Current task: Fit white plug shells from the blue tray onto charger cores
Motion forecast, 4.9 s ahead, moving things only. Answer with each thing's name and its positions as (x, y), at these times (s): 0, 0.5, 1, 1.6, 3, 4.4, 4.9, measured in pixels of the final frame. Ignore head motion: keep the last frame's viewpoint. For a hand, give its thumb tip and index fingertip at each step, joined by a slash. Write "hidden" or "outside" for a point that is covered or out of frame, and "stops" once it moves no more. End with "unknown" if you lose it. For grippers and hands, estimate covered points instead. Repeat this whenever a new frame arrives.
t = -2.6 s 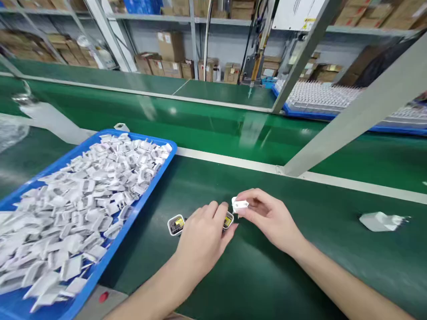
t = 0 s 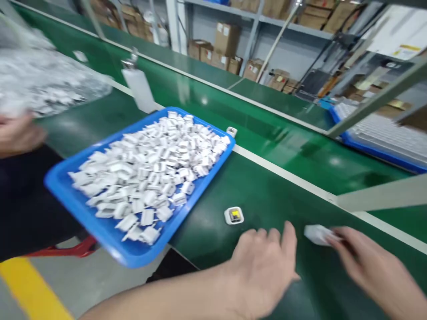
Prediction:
white charger body with circuit core: (315, 234) hidden hidden outside stops
white two-pin plug shell: (328, 236) hidden hidden outside outside hidden hidden
white charger body with circuit core: (232, 132) (232, 132) (258, 145) hidden (287, 243) hidden hidden
white two-pin plug shell: hidden hidden (237, 242) (305, 240) (294, 247) hidden hidden
left hand: (283, 262)/(278, 228) (178, 197)/(173, 205) (219, 225)/(218, 236) (317, 252)/(323, 258) (293, 252)/(293, 245) (184, 188)/(179, 188) (271, 227)/(262, 234)

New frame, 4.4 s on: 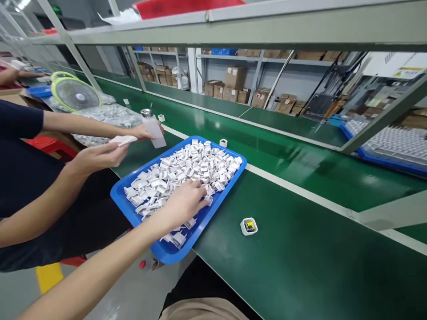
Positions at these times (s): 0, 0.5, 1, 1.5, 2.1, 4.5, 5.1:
white charger body with circuit core: (223, 142) (223, 142) (258, 150) (311, 261) (291, 264) hidden outside
white two-pin plug shell: hidden (265, 222) (286, 215) (309, 220) (294, 277) hidden outside
white charger body with circuit core: (161, 117) (161, 117) (161, 117) (161, 117) (161, 117) (214, 135) (279, 230)
white two-pin plug shell: hidden hidden hidden hidden hidden (308, 220) (329, 228)
left hand: (208, 199)/(204, 199) (282, 229)/(276, 237) (271, 153)/(267, 145) (306, 257)/(297, 250) (298, 271)/(289, 263) (237, 135)/(233, 129) (307, 247)/(293, 233)

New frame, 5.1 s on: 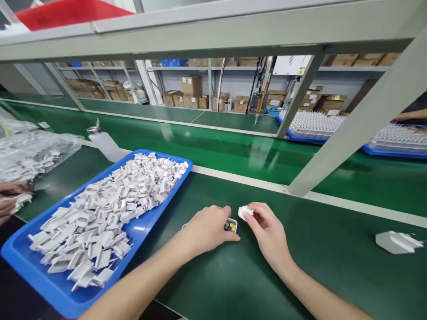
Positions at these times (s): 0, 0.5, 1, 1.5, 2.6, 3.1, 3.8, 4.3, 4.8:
white charger body with circuit core: (188, 233) (188, 233) (188, 233) (188, 233) (188, 233) (188, 233) (188, 233) (216, 239) (216, 243)
white charger body with circuit core: (230, 226) (228, 234) (228, 235) (231, 235) (232, 236) (255, 228) (310, 224) stops
white two-pin plug shell: (245, 212) (237, 232) (239, 238) (245, 243) (243, 244) (274, 225) (329, 227) stops
left hand: (239, 236)/(228, 226) (235, 240)/(226, 235) (235, 239)/(224, 235) (233, 241)/(224, 236) (231, 241)/(223, 237) (219, 251)/(212, 221) (166, 231)/(168, 223) (218, 242)/(221, 231) (218, 243)/(220, 230)
right hand: (245, 211)/(244, 214) (233, 228)/(228, 228) (233, 230)/(233, 221) (237, 228)/(233, 222) (235, 228)/(222, 228) (250, 227)/(253, 223) (217, 245)/(219, 255) (234, 232)/(232, 240) (235, 228)/(228, 224)

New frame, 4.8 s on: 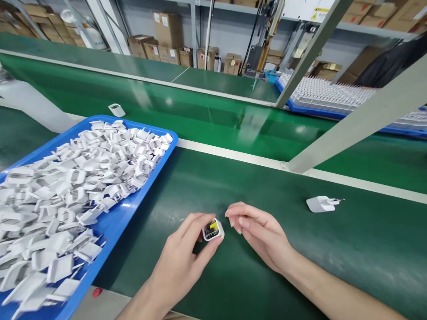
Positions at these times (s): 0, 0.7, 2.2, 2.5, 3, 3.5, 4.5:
white charger body with circuit core: (212, 231) (214, 232) (217, 249) (215, 260) (213, 265) (210, 275) (207, 279)
left hand: (215, 235)/(217, 220) (219, 235)/(219, 221) (198, 256)/(210, 248) (197, 263)/(212, 263) (194, 272)/(208, 267) (193, 284)/(203, 279) (182, 295)/(196, 290)
right hand: (239, 219)/(230, 215) (241, 215)/(242, 223) (219, 255)/(208, 238) (218, 268)/(205, 247) (214, 272)/(202, 251) (214, 282)/(201, 255) (212, 281)/(198, 257)

